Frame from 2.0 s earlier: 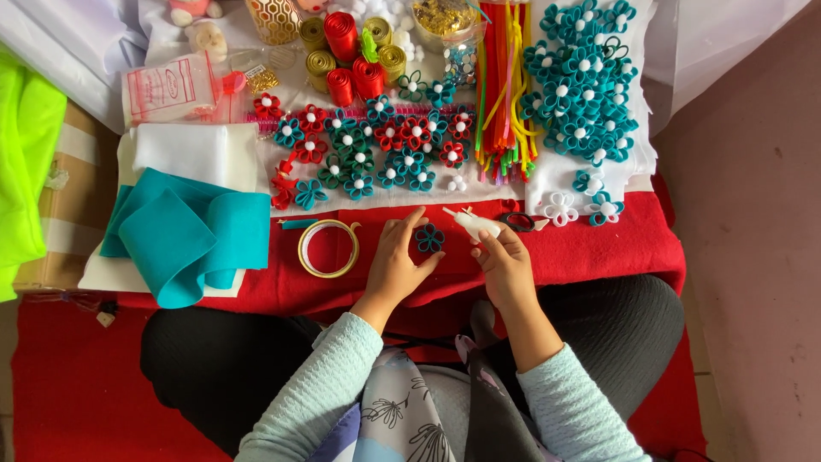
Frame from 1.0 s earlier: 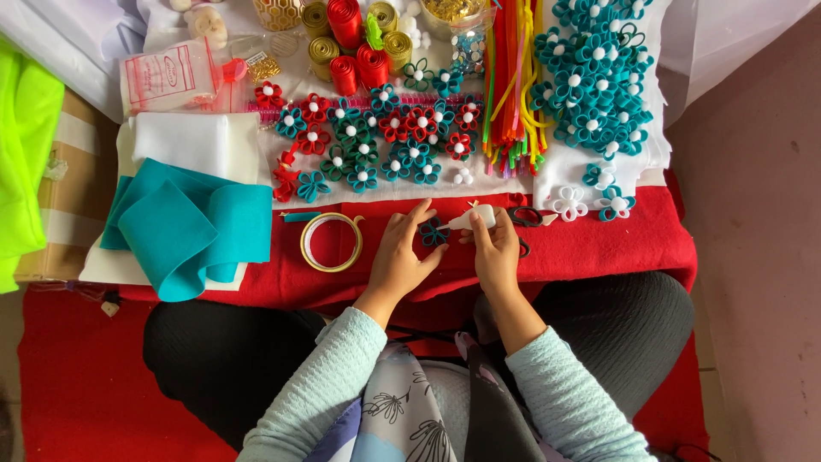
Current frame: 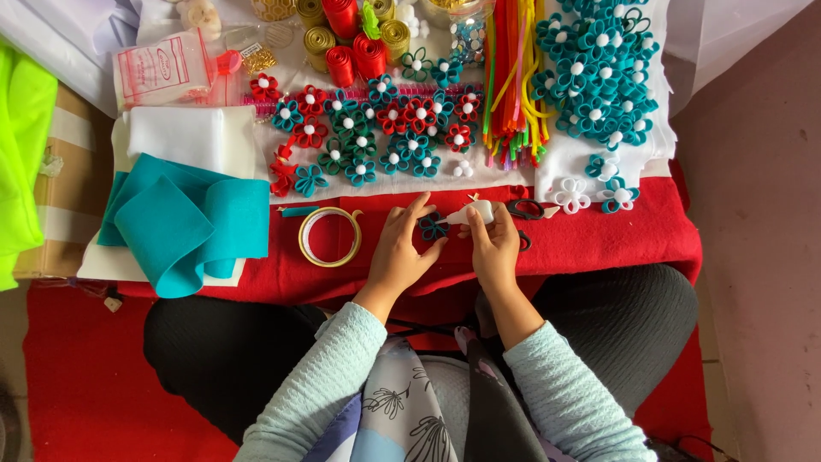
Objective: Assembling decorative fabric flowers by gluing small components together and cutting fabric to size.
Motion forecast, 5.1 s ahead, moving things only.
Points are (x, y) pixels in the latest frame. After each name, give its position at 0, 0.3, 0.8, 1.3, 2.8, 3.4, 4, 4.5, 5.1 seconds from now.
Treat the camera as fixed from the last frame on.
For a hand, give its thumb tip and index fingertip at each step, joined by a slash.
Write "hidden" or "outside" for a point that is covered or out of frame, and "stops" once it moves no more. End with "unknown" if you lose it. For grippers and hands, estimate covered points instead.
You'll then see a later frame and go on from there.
right hand: (470, 206)/(473, 210) (474, 207)/(474, 210) (476, 208)/(476, 212) (469, 209)/(470, 214) (470, 212)/(473, 217) (476, 212)/(476, 217) (477, 213)/(477, 217) (477, 214)/(478, 216) (493, 210)/(490, 207)

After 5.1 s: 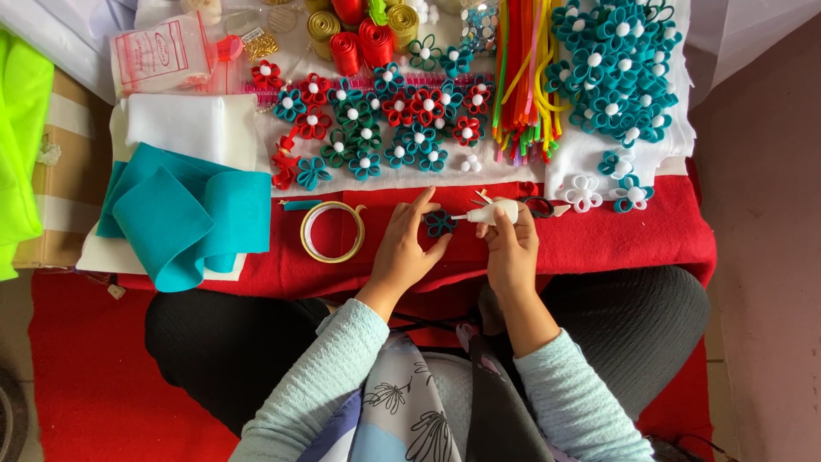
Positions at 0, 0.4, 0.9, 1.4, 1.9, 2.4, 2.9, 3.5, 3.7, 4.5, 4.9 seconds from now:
small white glue bottle: (494, 213) (528, 195) (543, 158) stops
small white pom-pom: (476, 167) (476, 167) (476, 167) (476, 167) (476, 167) (463, 193) (449, 219) stops
left hand: (448, 236)/(433, 186) (450, 238)/(423, 182) (452, 234)/(424, 181) (451, 233)/(425, 181) (452, 235)/(425, 181) (451, 235)/(425, 184) (451, 237)/(430, 184) (448, 236)/(431, 185) (450, 235)/(431, 184) (442, 234)/(445, 200) (439, 241)/(448, 204)
right hand: (500, 205)/(497, 202) (533, 199)/(549, 202) (540, 165)/(558, 148) (547, 168)/(558, 167) (509, 181)/(518, 173) (489, 170)/(490, 169) (455, 217)/(455, 215) (449, 223)/(452, 219) (453, 220)/(454, 218) (474, 209)/(472, 197) (476, 212)/(478, 198)

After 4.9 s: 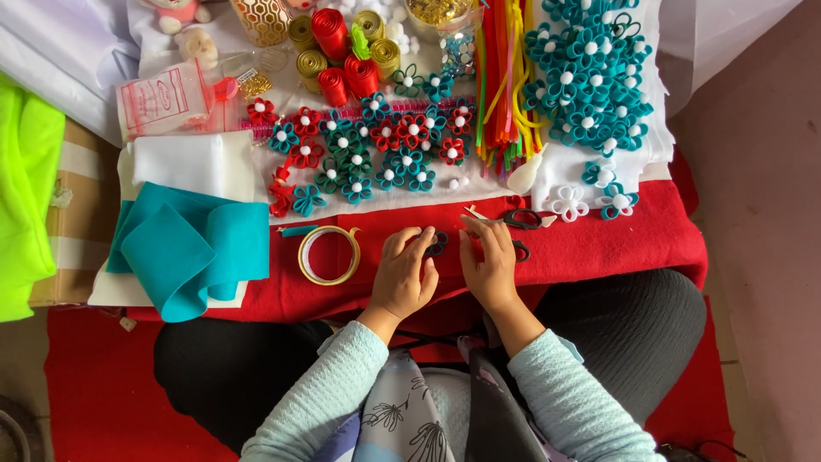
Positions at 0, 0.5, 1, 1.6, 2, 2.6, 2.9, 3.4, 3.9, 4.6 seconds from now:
left hand: (430, 259)/(434, 224) (429, 257)/(433, 222) (447, 258)/(426, 213) (442, 250)/(421, 209) (401, 252)/(408, 221) (413, 313)/(426, 313) (419, 345)/(422, 351) (406, 337)/(419, 328) (412, 313)/(388, 319) (438, 264)/(419, 214)

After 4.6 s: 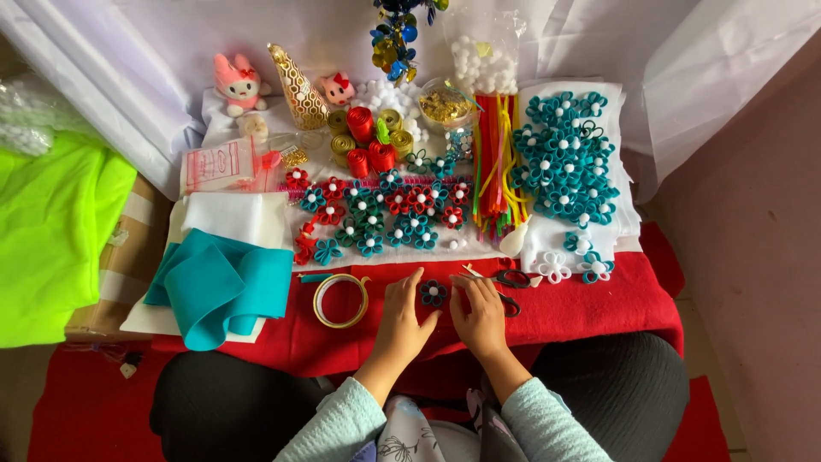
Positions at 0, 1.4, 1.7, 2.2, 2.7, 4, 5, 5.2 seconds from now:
black-handled scissors: (503, 285) (503, 285) (503, 285) (503, 285) (492, 286) (470, 311) (447, 339) (440, 343)
small piece of double-sided tape: (467, 267) (467, 267) (467, 267) (467, 267) (468, 265) (446, 285) (418, 325) (407, 332)
left hand: (438, 312)/(422, 266) (424, 305)/(431, 275) (421, 306)/(426, 273) (424, 306)/(426, 273) (429, 300)/(413, 266) (428, 301)/(413, 269) (392, 316)/(403, 287) (395, 326)/(408, 295)
right hand: (455, 288)/(450, 277) (456, 286)/(452, 274) (456, 284)/(452, 272) (459, 284)/(454, 272) (502, 309)/(506, 281) (471, 326)/(484, 307) (459, 369)/(459, 327) (454, 375)/(451, 332)

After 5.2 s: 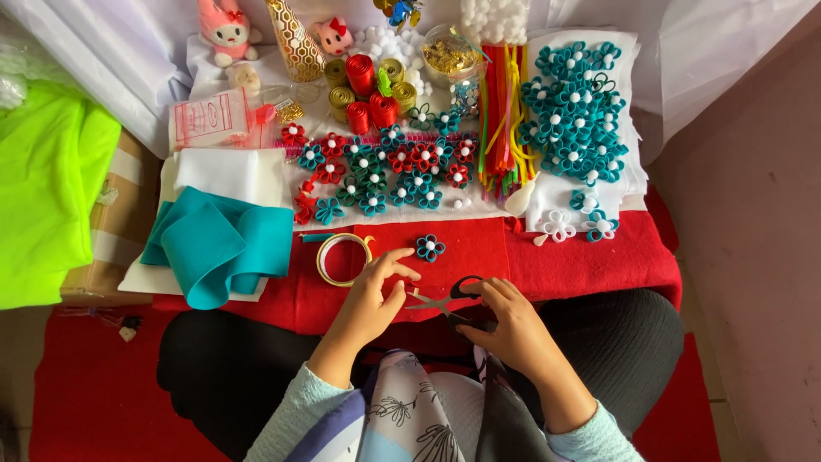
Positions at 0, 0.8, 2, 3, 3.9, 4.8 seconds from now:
black-handled scissors: (448, 302) (494, 258) (497, 248) stops
small piece of double-sided tape: (413, 291) hidden (436, 273) (438, 282) stops
left hand: (401, 286)/(414, 254) (383, 269)/(381, 239) (362, 274)/(416, 267) (371, 288)/(434, 274) (364, 292)/(434, 281) (366, 293)/(431, 282)
right hand: (461, 333)/(459, 290) (495, 291)/(512, 257) (465, 284)/(467, 278) (445, 294)/(447, 283) (442, 293)/(449, 287) (436, 291)/(443, 289)

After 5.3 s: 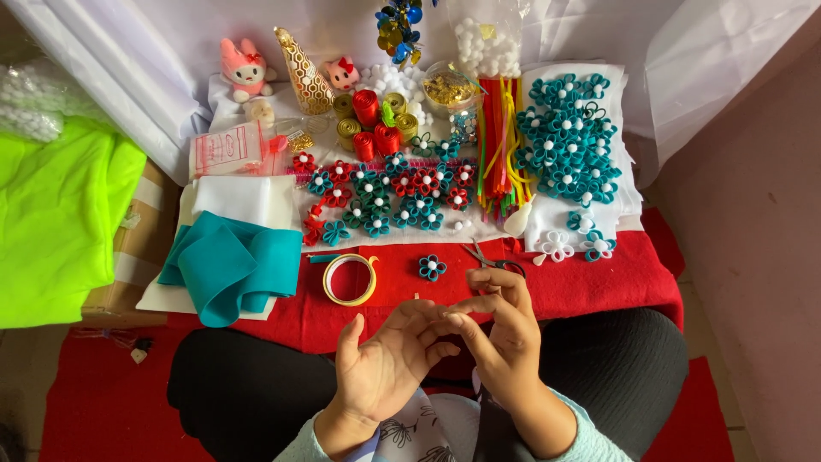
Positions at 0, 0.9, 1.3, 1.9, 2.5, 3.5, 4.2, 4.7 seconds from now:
small piece of double-sided tape: (446, 312) (457, 322) (474, 346) (464, 360) (461, 344) (452, 353) (460, 385) (464, 378)
left hand: (363, 314)/(431, 306) (383, 336)/(457, 319) (430, 430)/(464, 357) (446, 427)/(464, 370) (431, 427)/(463, 352) (377, 389)/(453, 361) (379, 392)/(459, 373) (370, 377)/(443, 365)
right hand: (449, 320)/(451, 314) (457, 325)/(467, 318) (480, 345)/(480, 345) (465, 363)/(474, 362) (466, 345)/(471, 345) (457, 358)/(459, 358) (463, 383)/(473, 385) (468, 380)/(471, 375)

